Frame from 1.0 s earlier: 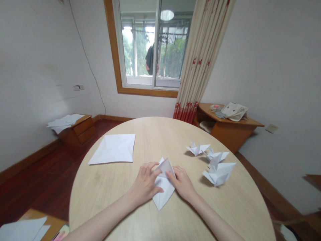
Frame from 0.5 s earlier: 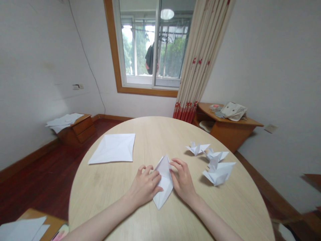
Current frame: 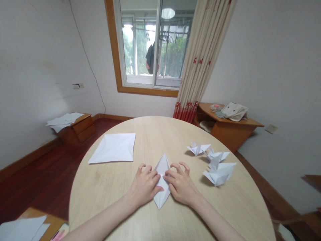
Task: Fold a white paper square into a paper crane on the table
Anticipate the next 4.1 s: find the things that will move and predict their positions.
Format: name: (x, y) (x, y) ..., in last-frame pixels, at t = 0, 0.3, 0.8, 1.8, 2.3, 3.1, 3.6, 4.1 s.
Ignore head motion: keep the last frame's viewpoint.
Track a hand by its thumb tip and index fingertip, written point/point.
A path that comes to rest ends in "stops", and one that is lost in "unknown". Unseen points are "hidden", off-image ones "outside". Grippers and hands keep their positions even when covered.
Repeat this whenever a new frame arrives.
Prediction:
left hand: (164, 188)/(159, 180) (165, 188)/(157, 180) (164, 188)/(156, 180) (162, 189)/(159, 183) (160, 184)/(158, 185) (164, 200)/(160, 184) (165, 200)/(164, 185) (165, 199)/(166, 187)
right hand: (169, 182)/(163, 181) (171, 182)/(165, 184) (172, 182)/(167, 185) (176, 188)/(172, 190) (173, 185)/(171, 188) (170, 184)/(168, 186) (171, 182)/(168, 182) (170, 183)/(167, 182)

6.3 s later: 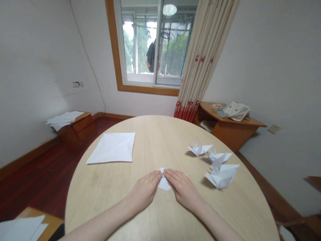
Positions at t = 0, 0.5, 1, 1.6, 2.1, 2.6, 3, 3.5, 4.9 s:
left hand: (153, 184)/(164, 175) (166, 195)/(163, 175) (167, 197)/(163, 174) (163, 195)/(164, 175) (159, 190)/(162, 178) (163, 190)/(163, 184) (161, 186)/(160, 187) (159, 183)/(158, 187) (156, 185)/(157, 182)
right hand: (174, 183)/(161, 173) (171, 184)/(161, 173) (168, 182)/(161, 171) (167, 182)/(170, 168) (168, 185)/(161, 173) (167, 189)/(161, 177) (169, 187)/(163, 182) (167, 181)/(168, 186) (176, 183)/(171, 179)

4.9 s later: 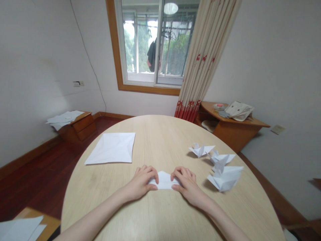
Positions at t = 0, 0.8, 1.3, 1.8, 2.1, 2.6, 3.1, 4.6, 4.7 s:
left hand: (156, 187)/(157, 184) (155, 182)/(164, 179) (154, 186)/(163, 181) (160, 186)/(160, 178) (161, 185)/(159, 176) (158, 185)/(160, 175) (156, 184)/(162, 180) (159, 188)/(163, 187) (159, 188)/(162, 187)
right hand: (177, 185)/(172, 181) (170, 184)/(161, 174) (170, 185)/(161, 176) (170, 188)/(161, 182) (171, 186)/(162, 179) (173, 187)/(165, 187) (173, 188)/(163, 187) (168, 186)/(167, 190) (168, 185)/(167, 189)

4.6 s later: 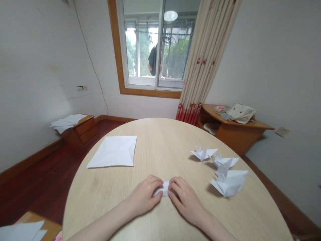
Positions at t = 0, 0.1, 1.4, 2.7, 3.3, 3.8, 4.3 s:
left hand: (161, 193)/(165, 192) (161, 193)/(164, 191) (161, 195)/(165, 190) (161, 193)/(164, 194) (161, 186)/(162, 190) (157, 177)/(159, 179) (163, 184)/(158, 180)
right hand: (170, 190)/(169, 195) (170, 190)/(170, 194) (177, 189)/(176, 187) (170, 194)/(164, 193) (168, 188)/(165, 190) (168, 180)/(166, 183) (169, 179)/(169, 181)

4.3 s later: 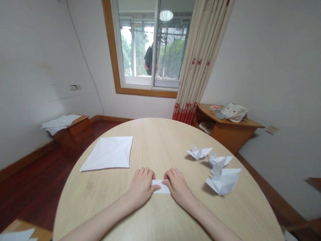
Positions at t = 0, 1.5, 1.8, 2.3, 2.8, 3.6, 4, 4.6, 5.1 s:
partly folded white paper: (161, 187) (161, 180) (160, 182) (161, 182) (161, 182) (161, 186) (159, 183) (158, 181) (158, 180)
left hand: (159, 185)/(154, 181) (160, 186)/(157, 185) (156, 186)/(156, 188) (158, 185)/(159, 184) (159, 186)/(161, 185) (155, 186)/(160, 184) (153, 181)/(158, 179) (154, 181)/(156, 180) (152, 180)/(156, 174)
right hand: (165, 180)/(165, 182) (167, 181)/(165, 188) (164, 188)/(164, 190) (164, 184)/(164, 190) (163, 184)/(162, 189) (166, 180)/(162, 183) (169, 182)/(160, 182) (166, 186)/(156, 178) (164, 185)/(155, 176)

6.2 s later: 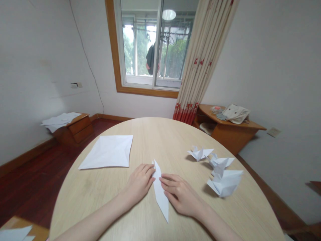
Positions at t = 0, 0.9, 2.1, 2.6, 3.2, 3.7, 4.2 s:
left hand: (153, 176)/(156, 172) (151, 190)/(155, 181) (155, 184)/(160, 182) (154, 184)/(158, 170) (153, 184)/(159, 171) (155, 183)/(160, 174) (157, 185)/(159, 174)
right hand: (166, 191)/(156, 187) (166, 192)/(156, 188) (164, 184)/(158, 185) (166, 182)/(161, 171) (165, 182)/(158, 174) (164, 183)/(156, 174) (163, 183)/(162, 169)

